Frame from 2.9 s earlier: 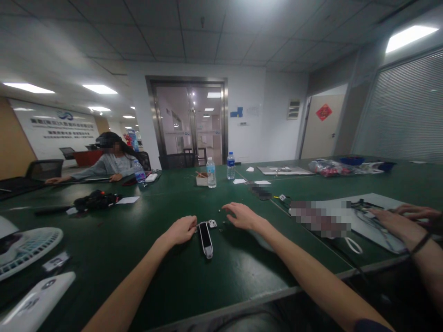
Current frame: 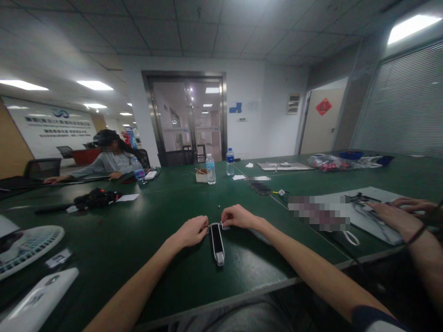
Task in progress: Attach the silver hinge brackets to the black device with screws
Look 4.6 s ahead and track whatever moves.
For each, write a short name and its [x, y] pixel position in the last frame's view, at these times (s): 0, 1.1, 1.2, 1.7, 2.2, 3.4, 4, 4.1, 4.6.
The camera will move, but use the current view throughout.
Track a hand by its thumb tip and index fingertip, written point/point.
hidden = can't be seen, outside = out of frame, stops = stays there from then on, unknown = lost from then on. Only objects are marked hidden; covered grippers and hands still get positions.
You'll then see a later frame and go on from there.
left hand: [207, 229]/[206, 230] [213, 223]/[211, 221] [213, 223]/[211, 221] [210, 221]/[210, 222] [209, 223]/[211, 222] stops
right hand: [224, 226]/[223, 224] [211, 221]/[213, 217] [212, 220]/[213, 217] [213, 220]/[212, 217] [214, 222]/[213, 219] [226, 222]/[224, 222] stops

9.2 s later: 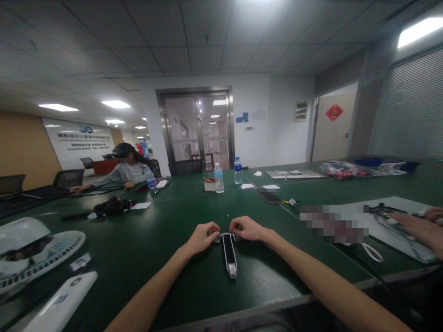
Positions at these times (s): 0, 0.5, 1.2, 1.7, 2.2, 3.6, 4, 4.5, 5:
right hand: [236, 231]/[231, 233] [235, 231]/[231, 233] [240, 218]/[237, 218] [234, 228]/[231, 229] [235, 225]/[234, 226] [237, 238]/[236, 234] stops

